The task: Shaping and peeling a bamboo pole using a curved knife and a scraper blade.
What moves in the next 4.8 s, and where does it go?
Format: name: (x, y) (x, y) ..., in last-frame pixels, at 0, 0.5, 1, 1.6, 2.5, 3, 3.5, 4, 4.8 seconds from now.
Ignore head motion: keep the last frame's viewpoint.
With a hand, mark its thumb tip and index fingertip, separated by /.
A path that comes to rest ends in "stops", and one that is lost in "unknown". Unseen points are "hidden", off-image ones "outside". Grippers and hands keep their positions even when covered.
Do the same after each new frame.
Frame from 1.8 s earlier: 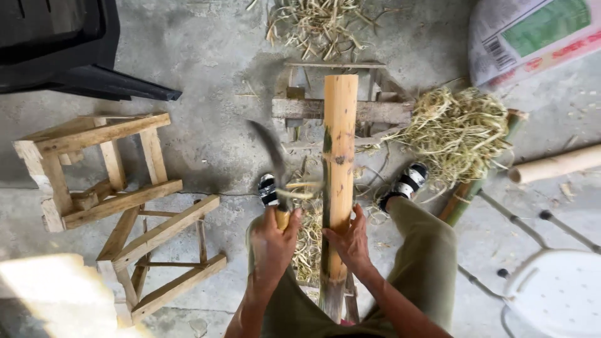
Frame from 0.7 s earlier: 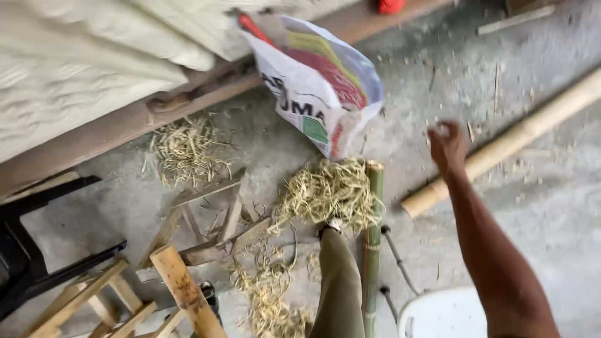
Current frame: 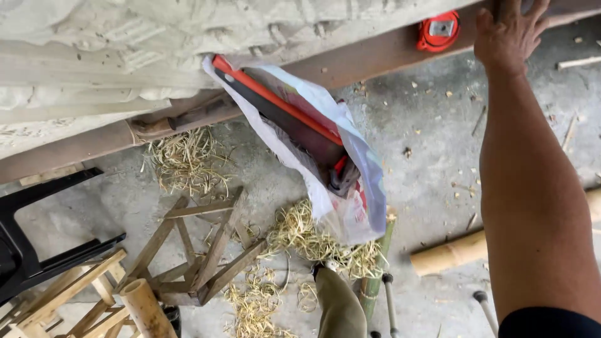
curved knife with wooden handle: hidden hidden hidden (101, 250) (182, 290) (188, 290) (187, 266) (186, 287) (188, 286)
rectangular gray sharpening stone: (508, 8) (545, 24) (393, 224) (216, 312) (200, 290) (189, 300) (183, 303) stops
left hand: (239, 93)/(224, 94) (241, 103)/(226, 103) (261, 186)/(241, 179) (126, 282)/(121, 282) (176, 306)/(188, 307) (180, 300)/(191, 297) (182, 279)/(194, 278) (180, 302)/(192, 301) (181, 299)/(192, 295)
right hand: (484, 17)/outside (528, 40)/(547, 21) (394, 247)/(413, 231) outside/(229, 321) (196, 311)/(213, 293) (185, 315)/(200, 298) (181, 320)/(194, 302) (187, 314)/(199, 300) (184, 318)/(197, 302)

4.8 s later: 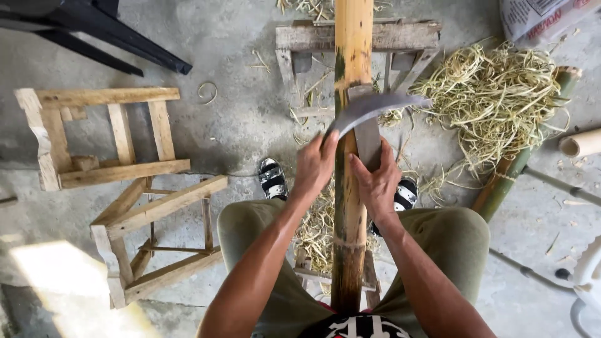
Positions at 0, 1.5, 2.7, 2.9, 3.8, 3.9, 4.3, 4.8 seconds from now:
curved knife with wooden handle: (351, 115) (360, 89) (262, 131) (258, 176) (339, 136) (336, 139) (364, 132) (383, 138)
rectangular gray sharpening stone: (366, 129) (367, 125) (367, 122) (371, 124) (378, 125) (380, 130) (376, 123) (374, 124)
left hand: (334, 134)/(334, 144) (342, 113)/(340, 126) (265, 171)/(266, 175) (274, 176)/(266, 180) (301, 146)/(298, 156) (297, 147)/(295, 155) (321, 138)/(320, 150) (339, 137)/(340, 147)
right hand: (351, 153)/(373, 134) (352, 152)/(376, 132) (356, 154)/(381, 133) (367, 157)/(391, 131) (389, 164)/(398, 132) (388, 164)/(397, 133) (388, 162)/(396, 134) (389, 161)/(393, 140)

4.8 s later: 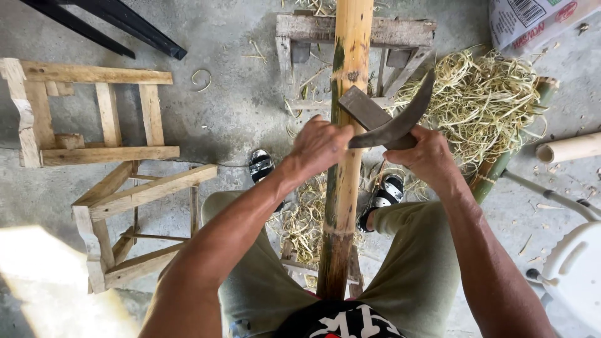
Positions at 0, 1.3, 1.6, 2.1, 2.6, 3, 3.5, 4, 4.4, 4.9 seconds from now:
curved knife with wooden handle: (385, 134) (325, 138) (326, 148) (344, 123) (319, 141) (318, 140) (326, 152) (340, 132) (341, 83) (318, 151)
rectangular gray sharpening stone: (377, 120) (372, 123) (367, 132) (367, 134) (368, 128) (369, 133) (366, 131) (366, 133) (367, 129) (384, 130)
left hand: (341, 131)/(341, 142) (348, 148)/(334, 146) (314, 177)/(325, 190) (333, 146)/(337, 164) (308, 170)/(315, 187) (306, 172)/(313, 190) (313, 180)/(319, 195) (327, 158)/(332, 175) (331, 111)/(336, 127) (288, 154)/(275, 162)
right hand: (390, 157)/(394, 137) (377, 159)/(385, 136) (365, 163)/(375, 146) (365, 163)/(377, 148) (367, 162)/(377, 147) (368, 164)/(378, 148) (366, 164)/(376, 149) (366, 163)/(376, 148) (368, 161)/(377, 145) (385, 164)/(396, 135)

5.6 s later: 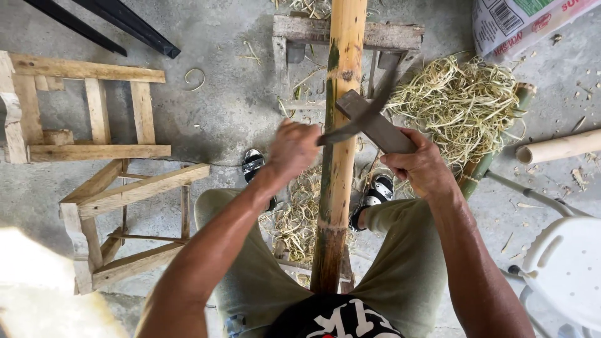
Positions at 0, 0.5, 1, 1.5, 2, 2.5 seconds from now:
curved knife with wooden handle: (353, 129) (400, 134) (337, 147) (319, 89) (352, 139) (333, 138)
rectangular gray sharpening stone: (377, 126) (376, 120) (372, 130) (372, 134) (373, 138) (375, 133)
left hand: (315, 133)/(312, 146) (353, 133)/(354, 138) (323, 179)/(333, 198) (330, 132)/(329, 132) (310, 149)/(308, 157) (318, 176)/(328, 191)
right hand: (384, 160)/(390, 134) (384, 161)/(391, 144) (371, 169)/(380, 143) (374, 170)/(385, 143) (377, 175)/(383, 144) (379, 174)/(388, 144)

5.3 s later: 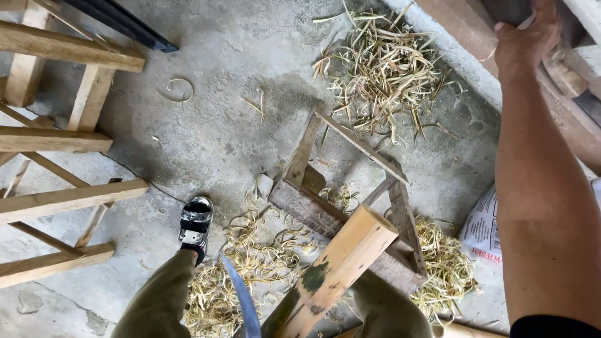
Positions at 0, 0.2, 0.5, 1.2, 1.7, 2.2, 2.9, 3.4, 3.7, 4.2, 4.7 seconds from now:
curved knife with wooden handle: hidden (266, 298) (282, 300) (261, 282) (265, 284) (213, 334) (294, 255) (289, 264) (286, 264) (285, 263) (293, 256)
partly peeled bamboo pole: hidden outside outside (281, 325) (273, 329) (280, 323) (295, 334) stops
right hand: (500, 27)/outside (507, 95)/(547, 66) (385, 335)/(387, 314) (248, 333)/(267, 315) (236, 333)/(275, 316) (244, 332)/(279, 317) (364, 260)/(359, 249) (357, 266)/(353, 255) (353, 265)/(349, 261) (349, 261)/(348, 257) (363, 256)/(363, 254)

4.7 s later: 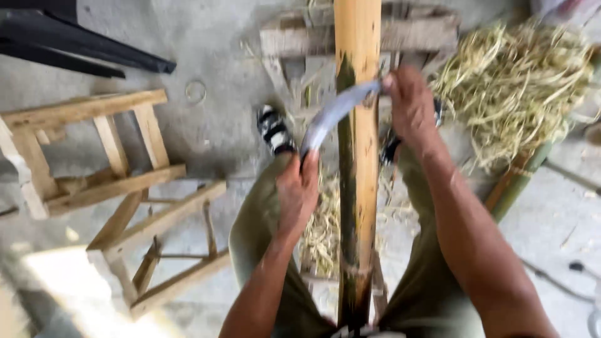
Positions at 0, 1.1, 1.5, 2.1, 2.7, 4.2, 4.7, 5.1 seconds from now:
curved knife with wooden handle: (323, 122) (320, 129) (320, 143) (321, 141) (325, 133) (322, 129) (320, 136) (318, 129)
right hand: (386, 78)/(391, 84) (377, 80)/(381, 86) (376, 102)/(376, 106) (373, 99)/(374, 101) (379, 89)/(381, 97) (380, 89)/(380, 98) (379, 101)/(377, 108) (381, 92)/(380, 99)

